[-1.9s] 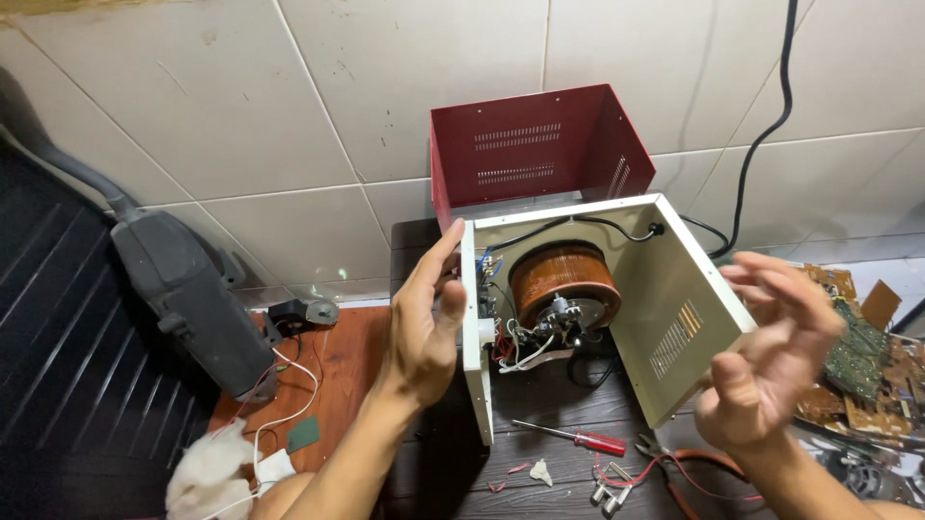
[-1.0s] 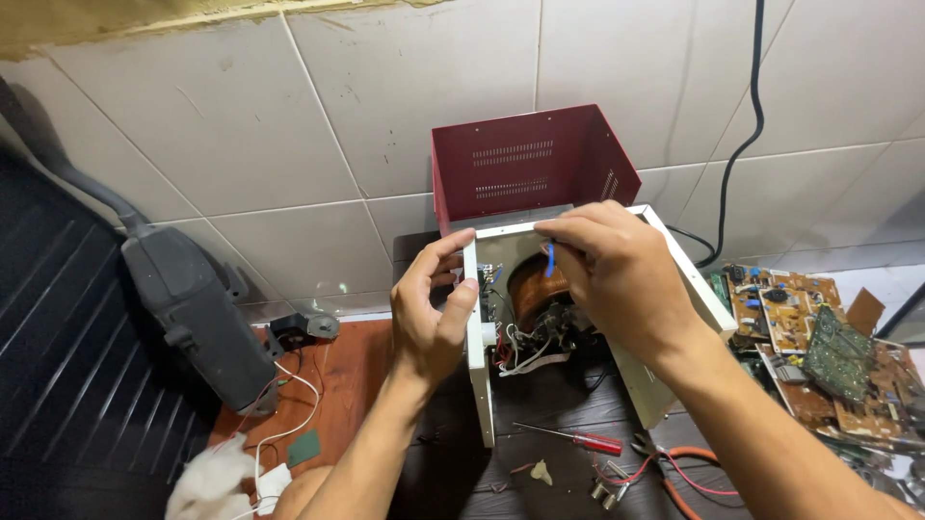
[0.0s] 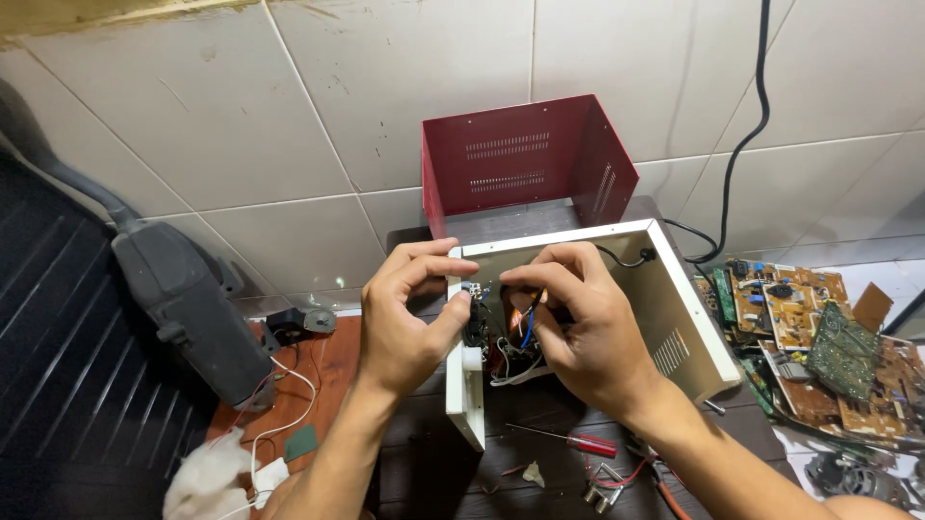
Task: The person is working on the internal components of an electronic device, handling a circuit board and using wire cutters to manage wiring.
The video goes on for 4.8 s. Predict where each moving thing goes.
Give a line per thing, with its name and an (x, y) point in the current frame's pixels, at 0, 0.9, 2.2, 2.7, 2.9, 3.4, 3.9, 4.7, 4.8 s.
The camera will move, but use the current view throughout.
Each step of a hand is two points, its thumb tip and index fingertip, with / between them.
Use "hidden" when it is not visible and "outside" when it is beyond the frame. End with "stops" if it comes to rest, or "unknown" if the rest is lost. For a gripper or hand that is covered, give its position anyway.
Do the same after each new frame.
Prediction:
cream metal device chassis with copper coil: (558, 321) (557, 318) (553, 320) (556, 322) (553, 327) (560, 340) (556, 336) (575, 329) (575, 329)
black power cord with blue and brown wire ends: (532, 311) (528, 312) (538, 286) (550, 281) (549, 285) (562, 300) (546, 318) (597, 318) (596, 316)
left hand: (465, 298)/(474, 268) (463, 292)/(474, 268) (462, 295)/(475, 275) (460, 293)/(480, 284) (460, 294)/(482, 285) (466, 294)/(481, 281) (477, 304)/(481, 295) (586, 299)/(591, 299) (580, 299)/(593, 299)
right hand: (529, 293)/(506, 274) (500, 276)/(496, 265) (542, 307)/(539, 291) (577, 315)/(554, 309) (567, 333)/(554, 322) (583, 313)/(583, 308) (585, 331)/(582, 319) (764, 282)/(749, 301) (736, 341)/(722, 344)

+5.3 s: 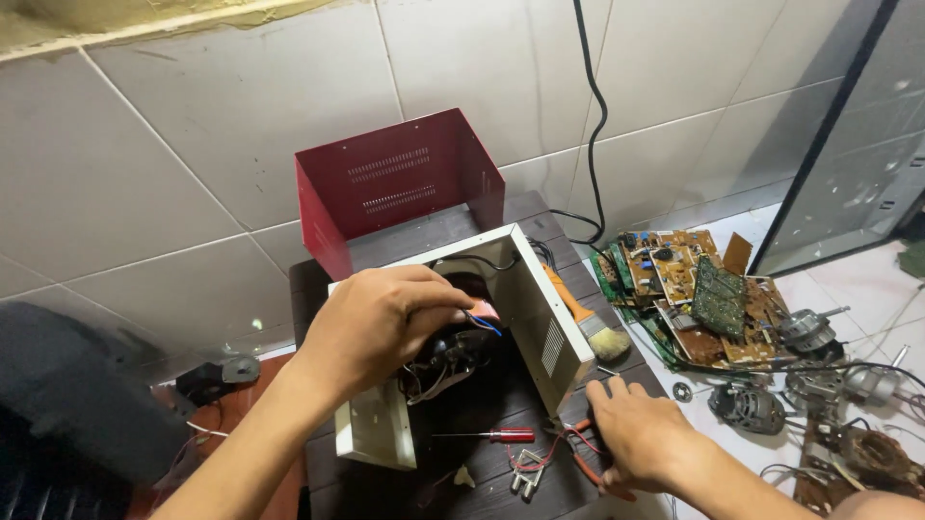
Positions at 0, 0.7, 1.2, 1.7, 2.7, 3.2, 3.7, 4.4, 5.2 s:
black power cord with blue and brown wire ends: (477, 319) (472, 292) (478, 296) (475, 303) (471, 273) (458, 259) (463, 232) (462, 244) (469, 243)
orange-handled wire cutters: (581, 445) (595, 409) (625, 403) (602, 413) (678, 271) (523, 220) (500, 195) (507, 227) (506, 239)
loose red and black wire: (546, 456) (545, 417) (580, 414) (580, 427) (601, 389) stops
left hand: (464, 310)/(474, 306) (452, 294)/(461, 288) (458, 296)/(462, 298) (457, 301)/(464, 305) (449, 286)/(453, 283) (441, 260)/(444, 282) (444, 234)/(455, 226) (450, 241)/(461, 235) (455, 240)/(468, 231)
right hand: (611, 496)/(602, 411) (615, 428)/(614, 394) (641, 434)/(632, 374) (593, 462)/(609, 382) (719, 256)/(702, 289) (544, 223)/(532, 233) (506, 192)/(490, 183) (493, 239)/(491, 207) (499, 247)/(496, 227)

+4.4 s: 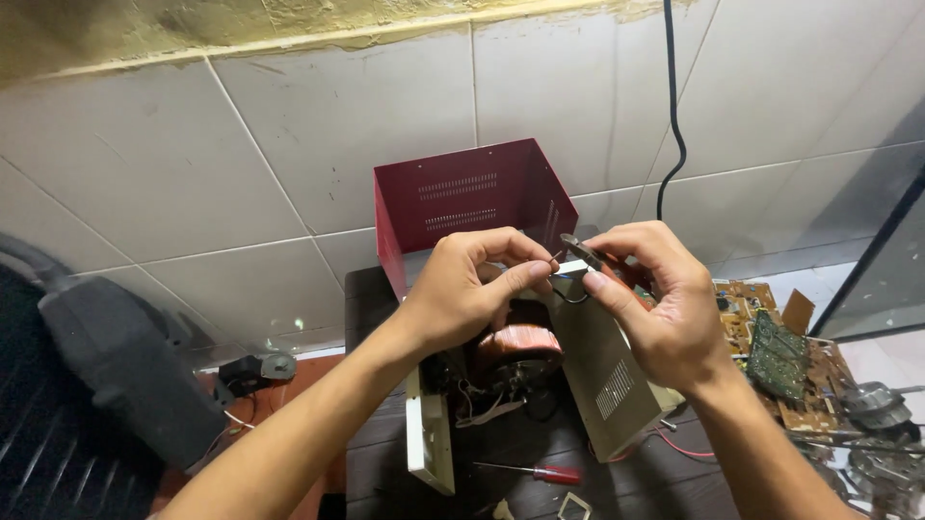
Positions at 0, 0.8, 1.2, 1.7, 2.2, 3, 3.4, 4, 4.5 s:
right hand: (586, 275)/(585, 242) (592, 283)/(588, 262) (588, 277)/(585, 263) (583, 279)/(587, 270) (582, 281)/(586, 269) (583, 283)/(583, 269) (574, 274)/(570, 247) (576, 273)/(580, 250) (580, 274)/(585, 258)

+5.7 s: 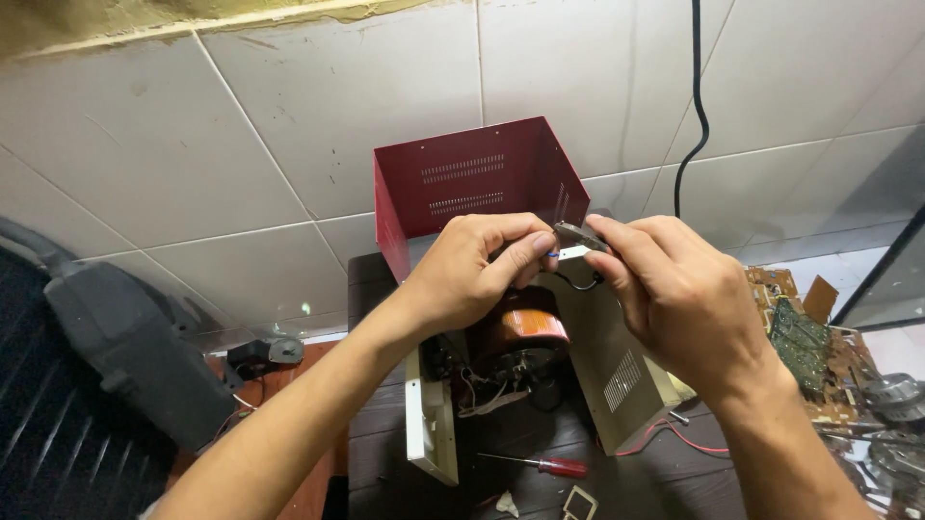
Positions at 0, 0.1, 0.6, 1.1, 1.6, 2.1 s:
black power cord with blue and brown wire ends: (556, 260) (558, 260) (555, 261) (554, 261) (550, 260) (534, 283)
left hand: (548, 238)/(544, 274) (549, 238)/(546, 272) (551, 236)/(543, 269) (553, 236)/(542, 268) (553, 233)/(541, 266) (525, 263)/(517, 295)
right hand: (598, 255)/(593, 221) (596, 255)/(600, 222) (599, 254)/(611, 227) (601, 252)/(611, 230) (605, 247)/(615, 234) unknown

